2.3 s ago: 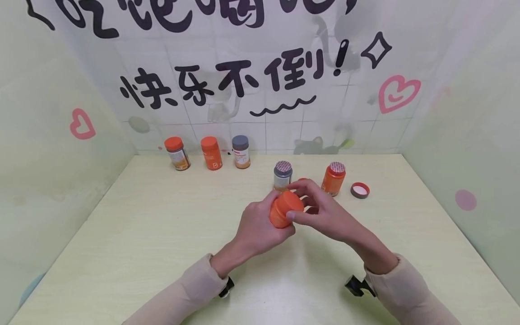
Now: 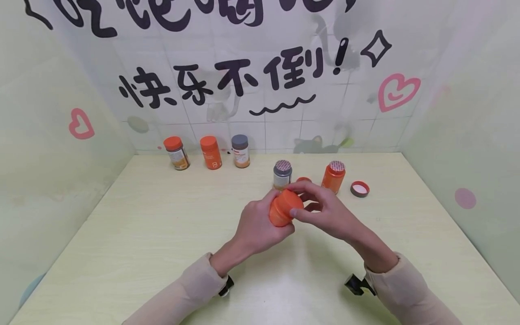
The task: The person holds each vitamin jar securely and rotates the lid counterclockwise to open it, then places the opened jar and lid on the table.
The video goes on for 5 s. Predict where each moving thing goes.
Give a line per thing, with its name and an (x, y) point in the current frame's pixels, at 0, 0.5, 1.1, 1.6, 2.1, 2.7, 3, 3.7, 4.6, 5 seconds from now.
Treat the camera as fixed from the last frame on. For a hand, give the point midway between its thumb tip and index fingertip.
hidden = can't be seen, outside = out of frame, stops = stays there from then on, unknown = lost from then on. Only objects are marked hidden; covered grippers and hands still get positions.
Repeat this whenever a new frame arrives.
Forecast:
orange vitamin jar: (278, 215) (277, 213) (273, 203) (242, 182) (223, 170) (230, 180) stops
orange jar lid: (291, 201) (291, 199) (300, 187) (299, 187) (298, 188) (293, 194) (292, 195) (279, 194) (246, 186) (247, 186)
left hand: (281, 212) (280, 211) (275, 203) (248, 173) (216, 160) (223, 173) (221, 175) (211, 176) (183, 158) (183, 152)
right hand: (279, 200) (284, 196) (292, 186) (292, 186) (292, 187) (284, 191) (286, 194) (269, 194) (239, 186) (240, 188)

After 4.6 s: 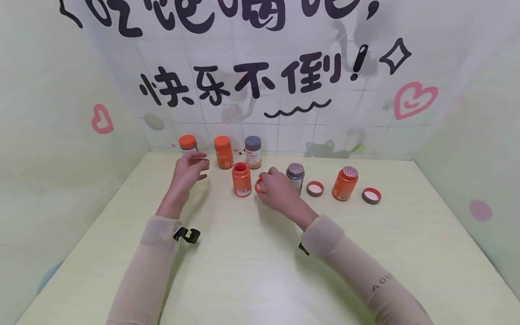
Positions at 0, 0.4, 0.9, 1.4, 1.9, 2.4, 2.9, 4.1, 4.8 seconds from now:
gray vitamin jar with white and yellow label: (190, 152) (190, 152) (190, 152) (190, 152) (190, 152) (197, 157) (191, 160) (281, 205) (295, 212)
orange lid with gray rim: (188, 142) (188, 142) (188, 142) (188, 142) (188, 142) (189, 143) (188, 143) (290, 198) (302, 199)
left hand: (199, 157) (199, 150) (196, 148) (183, 149) (179, 145) (187, 150) (187, 151) (282, 208) (291, 209)
right hand: (252, 187) (253, 188) (253, 189) (249, 194) (269, 217) (277, 222) (274, 209) (270, 199) (279, 194)

